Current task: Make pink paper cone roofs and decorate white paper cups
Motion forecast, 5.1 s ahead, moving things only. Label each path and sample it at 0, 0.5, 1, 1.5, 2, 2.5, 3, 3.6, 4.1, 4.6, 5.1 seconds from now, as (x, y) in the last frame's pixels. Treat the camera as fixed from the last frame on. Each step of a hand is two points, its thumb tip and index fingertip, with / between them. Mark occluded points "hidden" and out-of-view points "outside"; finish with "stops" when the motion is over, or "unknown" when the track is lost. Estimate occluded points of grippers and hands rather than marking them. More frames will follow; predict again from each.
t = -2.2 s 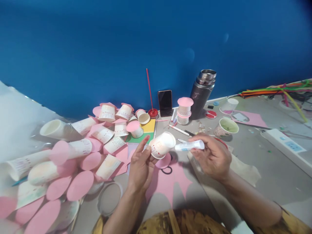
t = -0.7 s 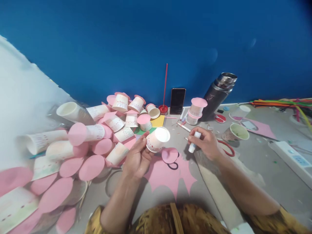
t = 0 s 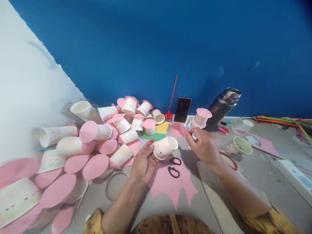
decorated white paper cup: (165, 148) (164, 150) (167, 151) (166, 151) (168, 150) (172, 147) (169, 147) stops
pink paper circle roof: (178, 130) (170, 142) (170, 140) (167, 139) (163, 139) (161, 144) (155, 142) (157, 143) (158, 144) (159, 143) (161, 141)
white glue tube: (194, 136) (198, 140) (202, 143) (185, 161) (186, 167) (189, 157) (188, 158) (188, 162) (188, 163) (188, 164) (183, 167)
left hand: (154, 145)/(154, 140) (155, 145)/(157, 139) (158, 145)/(162, 139) (158, 147)/(160, 141) (161, 147)/(165, 142) (164, 150)/(157, 129) (160, 144)/(156, 133) (163, 146)/(158, 134) (165, 146)/(159, 134) (148, 139)/(159, 134) (146, 137)/(162, 136)
right hand: (188, 133)/(189, 135) (179, 152)/(179, 153) (198, 130)/(194, 133) (177, 152)/(176, 156) (179, 154)/(180, 157) (177, 154)/(176, 157) (176, 157)/(176, 161) (177, 158)/(181, 167) (176, 158)/(179, 167) (176, 158)/(178, 167) (174, 159)/(177, 167)

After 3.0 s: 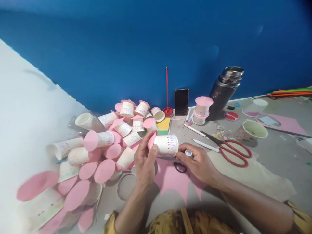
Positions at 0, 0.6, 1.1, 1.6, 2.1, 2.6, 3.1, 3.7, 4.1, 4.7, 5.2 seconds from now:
pink paper circle roof: (152, 142) (155, 142) (156, 143) (157, 142) (160, 140) (160, 140) (159, 140) (159, 142) (160, 143) (159, 143) (156, 146)
white glue tube: (189, 153) (189, 157) (189, 158) (189, 159) (185, 163) (185, 163) hidden hidden hidden hidden (188, 158)
left hand: (156, 143)/(152, 132) (160, 144)/(155, 133) (161, 145)/(155, 133) (145, 140)/(156, 133) (143, 138)/(160, 134) (149, 138)/(160, 133) (148, 137)/(157, 133) (153, 139)/(161, 138) unknown
right hand: (176, 153)/(177, 158) (177, 155)/(182, 163) (176, 154)/(181, 163) (175, 155)/(180, 163) (174, 156)/(179, 163) (177, 154)/(181, 162) (178, 162)/(179, 170) (178, 162)/(180, 171) (178, 161)/(181, 171) (178, 160)/(180, 169) (177, 154)/(181, 162)

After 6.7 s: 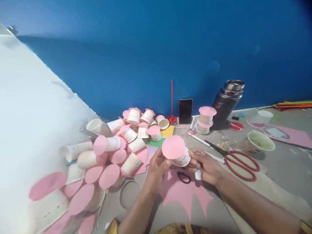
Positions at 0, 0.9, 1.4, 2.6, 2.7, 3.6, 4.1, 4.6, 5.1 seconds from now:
decorated white paper cup: (181, 157) (179, 154) (181, 156) (175, 151) (177, 151) (176, 153) (178, 148) (180, 146) (176, 151)
pink paper circle roof: (173, 147) (188, 145) (190, 148) (172, 139) (172, 139) (164, 151) (174, 137) (181, 134) (175, 138)
white glue tube: (198, 173) (212, 147) (211, 148) (197, 172) (197, 172) (196, 160) (197, 169) (197, 172) (197, 175)
left hand: (172, 159)/(172, 146) (178, 159)/(181, 163) (179, 160)/(182, 166) (171, 152)/(172, 156) (171, 152)/(174, 156) (163, 150)/(160, 140) (158, 149)/(156, 141) (168, 157)/(170, 155) (166, 158)/(166, 162)
right hand: (189, 153)/(194, 161) (195, 150)/(193, 138) (194, 152)/(192, 138) (184, 154)/(186, 160) (185, 154)/(188, 159) (181, 159)/(183, 167) (185, 152)/(188, 160) (189, 153)/(191, 158) (186, 156)/(186, 161)

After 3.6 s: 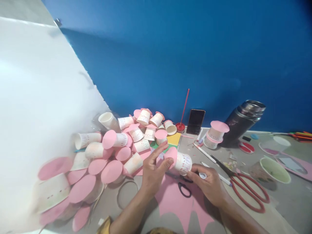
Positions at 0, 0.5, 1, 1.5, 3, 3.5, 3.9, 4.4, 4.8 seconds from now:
decorated white paper cup: (183, 163) (185, 158) (188, 157) (183, 161) (131, 123) (127, 122) (130, 124) stops
pink paper circle roof: (171, 158) (183, 146) (190, 144) (184, 148) (135, 114) (127, 113) (126, 116) stops
white glue tube: (202, 175) (203, 184) (203, 188) (202, 191) hidden hidden (203, 185) (206, 171) (204, 174)
left hand: (170, 157)/(168, 146) (166, 155)/(163, 146) (175, 165)/(176, 164) (173, 166)/(172, 170) (124, 119)/(126, 122) (124, 122)/(124, 125) (121, 120)/(119, 120) (154, 178)/(155, 187) (197, 184)/(194, 183)
right hand: (187, 171)/(187, 179) (192, 164)/(193, 172) (196, 166)/(197, 171) (193, 169)/(191, 173) unknown

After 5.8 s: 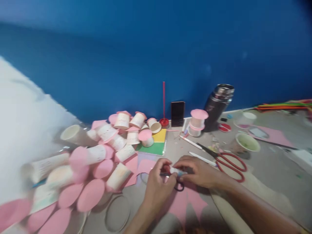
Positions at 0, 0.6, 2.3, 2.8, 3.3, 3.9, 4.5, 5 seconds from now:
white glue tube: (177, 172) (204, 134) hidden hidden hidden (206, 136) stops
plain white paper cup: hidden hidden (78, 136) (79, 135) (61, 125) (180, 170) (144, 160) (148, 163)
left hand: (173, 173)/(171, 166) (169, 164)/(168, 165) (68, 141)/(74, 138) (72, 141)/(75, 138) (49, 129)/(52, 131) (173, 178)/(173, 181) (139, 159)/(146, 152) (143, 160)/(150, 155)
right hand: (180, 176)/(173, 172) (202, 138)/(204, 138) unknown

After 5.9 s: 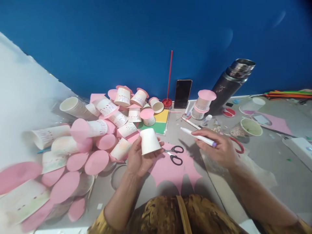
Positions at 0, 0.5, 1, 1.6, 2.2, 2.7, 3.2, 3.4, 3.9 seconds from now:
plain white paper cup: (150, 142) (145, 143) (151, 145) (153, 145) (159, 148) stops
white marker with purple end: (199, 137) (191, 143) (178, 148) stops
white marker with orange tip: (192, 124) (192, 124) (187, 121) (182, 154) (177, 162) (176, 164) (174, 170) (177, 164) (175, 170)
left hand: (143, 135)/(154, 133) (139, 136)/(150, 133) (144, 138)/(153, 135) (146, 138)/(157, 139) (152, 140)/(163, 141) stops
right hand: (199, 141)/(193, 137) (190, 151)/(187, 143) (195, 127)/(191, 122) (193, 155)/(180, 142) (181, 158)/(176, 156) (180, 160)/(175, 157) (180, 163)/(174, 161) (179, 159)/(175, 156) (179, 163)/(174, 161)

